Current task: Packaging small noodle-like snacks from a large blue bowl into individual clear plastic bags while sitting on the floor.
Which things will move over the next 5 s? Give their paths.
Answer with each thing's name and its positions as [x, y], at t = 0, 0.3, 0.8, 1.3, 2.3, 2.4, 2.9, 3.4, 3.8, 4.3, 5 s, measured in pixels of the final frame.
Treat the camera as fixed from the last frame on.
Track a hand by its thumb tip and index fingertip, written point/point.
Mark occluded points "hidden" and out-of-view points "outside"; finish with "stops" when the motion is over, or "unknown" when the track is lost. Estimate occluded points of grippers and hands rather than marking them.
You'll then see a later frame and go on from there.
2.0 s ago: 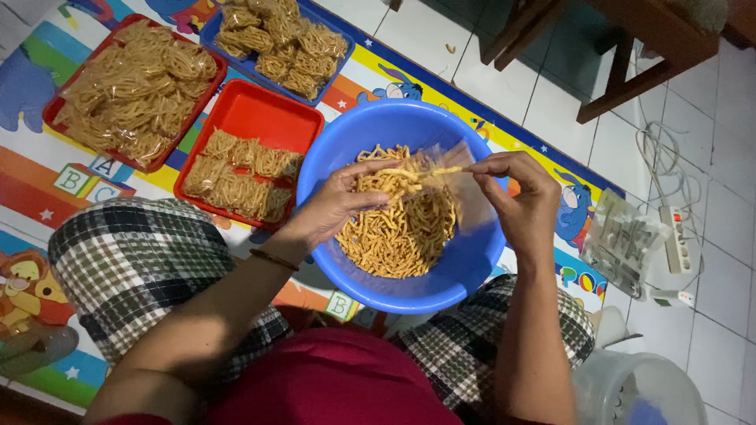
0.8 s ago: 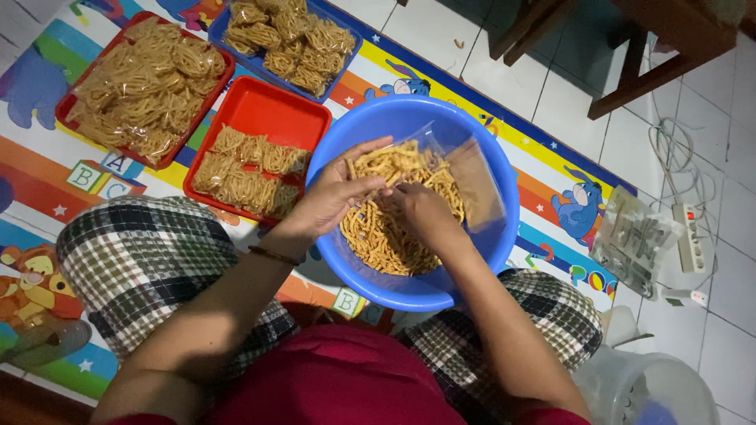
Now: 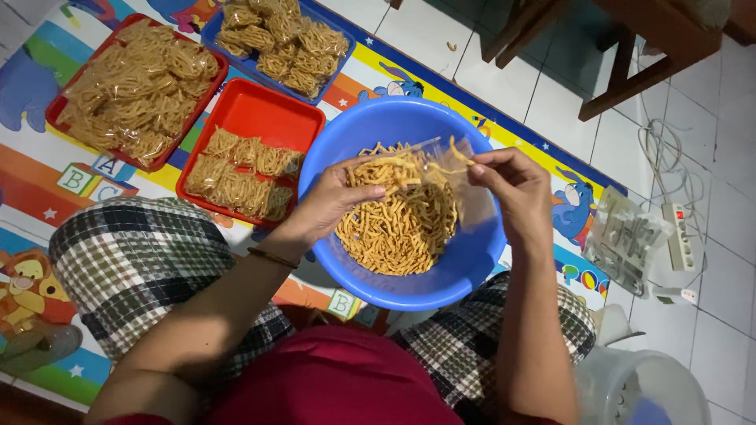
clear plastic bag of noodle snacks: [396, 170] [396, 184] [391, 177] [393, 187] stops
pinch of curved noodle snack sticks: [456, 158] [418, 176] [449, 160] [413, 175] [409, 195] [410, 195] [423, 173] [411, 175] [409, 181] [432, 168] hidden
left hand: [382, 196]/[382, 160] [382, 203]/[387, 170] [383, 195]/[388, 162] [387, 203]/[393, 167] [383, 190]/[387, 162] [382, 192]/[388, 164] [387, 195]/[391, 164] [383, 192]/[385, 165] [388, 194]/[392, 165] [390, 200]/[396, 162] [389, 207]/[400, 165]
right hand: [471, 168]/[479, 157] [436, 181]/[439, 171] [471, 169]/[475, 162] [425, 177]/[427, 171] [429, 199]/[426, 192] [427, 200]/[425, 191] [434, 178]/[431, 173] [431, 175]/[434, 165] [426, 183]/[434, 178] [440, 177]/[451, 169] [423, 175]/[414, 169]

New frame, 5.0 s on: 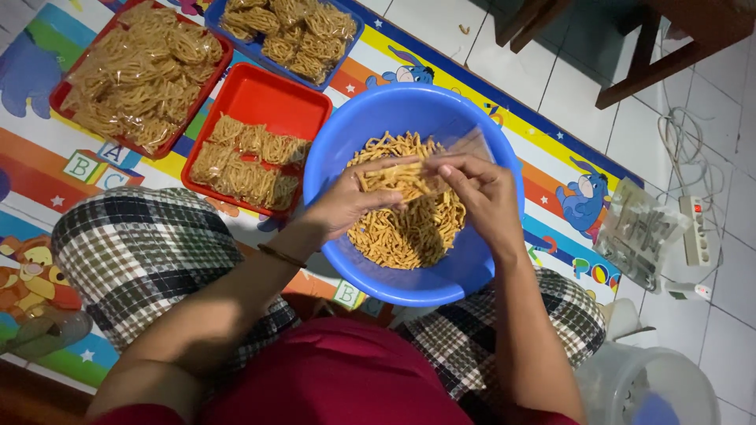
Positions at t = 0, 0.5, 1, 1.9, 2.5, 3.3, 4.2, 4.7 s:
clear plastic bag of noodle snacks: [398, 179] [407, 168] [403, 170] [395, 161] [388, 157] [390, 181] [387, 151] [393, 163]
noodle snack stick: hidden hidden hidden hidden [429, 176] [407, 170] hidden hidden
left hand: [396, 199]/[407, 157] [359, 146]/[404, 188] [373, 157]/[395, 142] [363, 140]/[390, 127] [377, 169]/[381, 134] [393, 190]/[399, 156] [383, 174]/[382, 127] [390, 194]/[392, 139]
right hand: [431, 167]/[421, 160] [428, 179]/[430, 174] [458, 163]/[453, 155] [450, 166]/[454, 162] [443, 189]/[444, 181] [420, 173]/[425, 171] [437, 195]/[438, 190] [487, 157]/[490, 150]

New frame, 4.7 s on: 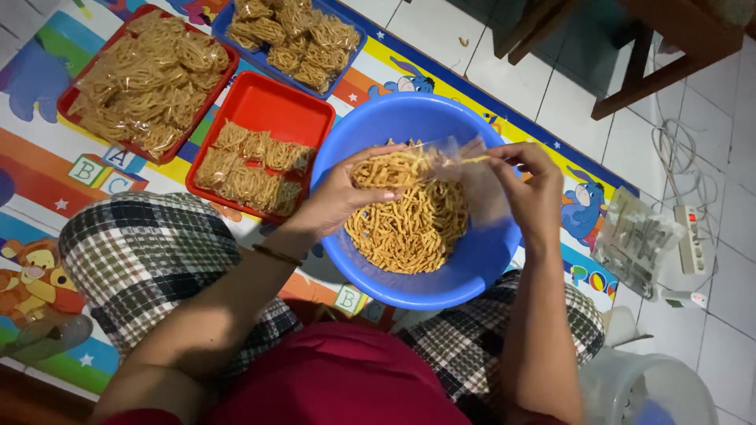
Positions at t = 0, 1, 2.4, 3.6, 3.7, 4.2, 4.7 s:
clear plastic bag of noodle snacks: [396, 169] [391, 185] [394, 170] [396, 187] [395, 183] [381, 159] [390, 170]
left hand: [393, 199]/[395, 144] [391, 202]/[398, 158] [353, 146]/[390, 150] [393, 200]/[398, 169] [389, 192]/[395, 167] [370, 153]/[374, 137] [353, 143]/[385, 149]
right hand: [489, 163]/[492, 156] [418, 182]/[419, 178] [489, 166]/[480, 162] [455, 158]/[442, 142] [477, 152]/[455, 139] [426, 193]/[412, 180] [435, 191]/[428, 182]

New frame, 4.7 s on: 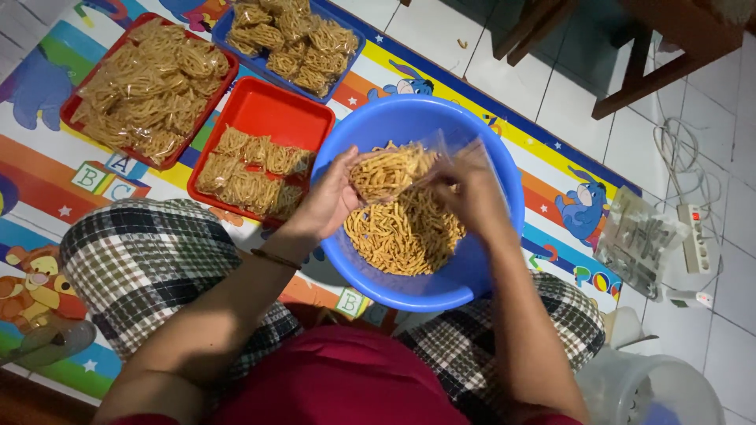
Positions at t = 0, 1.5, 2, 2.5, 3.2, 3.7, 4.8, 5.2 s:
clear plastic bag of noodle snacks: [390, 171] [398, 188] [391, 186] [400, 191] [394, 188] [393, 191] [382, 167] [391, 180]
left hand: [352, 144]/[385, 150] [393, 201]/[398, 171] [389, 196]/[386, 167] [398, 216]/[399, 167] [396, 203]/[392, 173] [383, 176]/[398, 168] [382, 188]/[381, 165] [392, 206]/[395, 179]
right hand: [434, 192]/[428, 182] [443, 172]/[457, 142] [432, 177]/[450, 150] [443, 168]/[455, 152] [429, 174]/[446, 155] [468, 161]/[436, 140] [422, 203]/[416, 207] [444, 174]/[446, 154]

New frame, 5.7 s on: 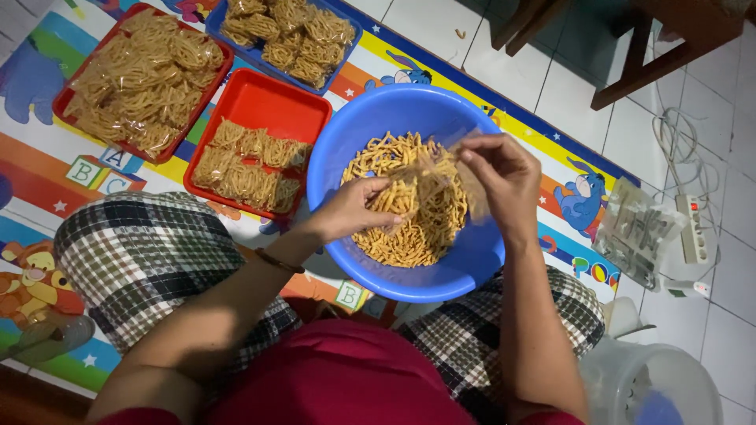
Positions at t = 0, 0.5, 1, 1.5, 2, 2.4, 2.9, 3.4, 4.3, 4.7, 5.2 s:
long noodle snack stick: [442, 161] [427, 169] [431, 170] [431, 171] [432, 174] [439, 182] [418, 194] [424, 202] hidden hidden hidden
left hand: [394, 224]/[392, 190] [407, 200]/[413, 180] [396, 203]/[415, 186] [402, 228]/[405, 194] [394, 235]/[403, 202] [399, 228]/[410, 191] [403, 230]/[410, 209] [401, 228]/[403, 209] [402, 216]/[405, 200] [402, 211]/[405, 198] [399, 212]/[406, 190]
right hand: [456, 153]/[463, 141] [431, 172]/[439, 157] [449, 164]/[456, 155] [448, 170]/[455, 154] [455, 160]/[457, 152] [456, 163]/[457, 149] [434, 186]/[437, 151] [424, 190]/[430, 156] [421, 191]/[423, 156] [434, 171]/[420, 162] [436, 169]/[416, 165]

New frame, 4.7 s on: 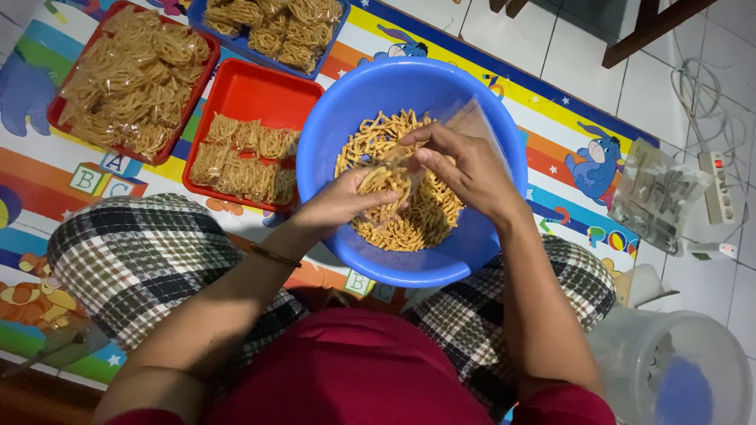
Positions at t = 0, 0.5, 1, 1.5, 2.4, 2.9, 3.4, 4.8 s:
clear plastic bag of noodle snacks: [385, 189] [384, 191] [387, 191] [382, 189] [365, 148] [373, 161] [374, 158] [389, 193]
left hand: [393, 195]/[397, 182] [390, 197]/[398, 174] [395, 197]/[404, 169] [395, 214]/[395, 162] [368, 161]/[367, 141] [357, 133]/[390, 144] [378, 187]/[376, 145] [380, 160]/[396, 161]
right hand: [420, 152]/[405, 143] [422, 149]/[401, 147] [398, 178]/[400, 169] [393, 173]/[397, 168] [429, 197]/[428, 194] [411, 207]/[429, 194] [429, 194]/[429, 184] [438, 136]/[440, 122]

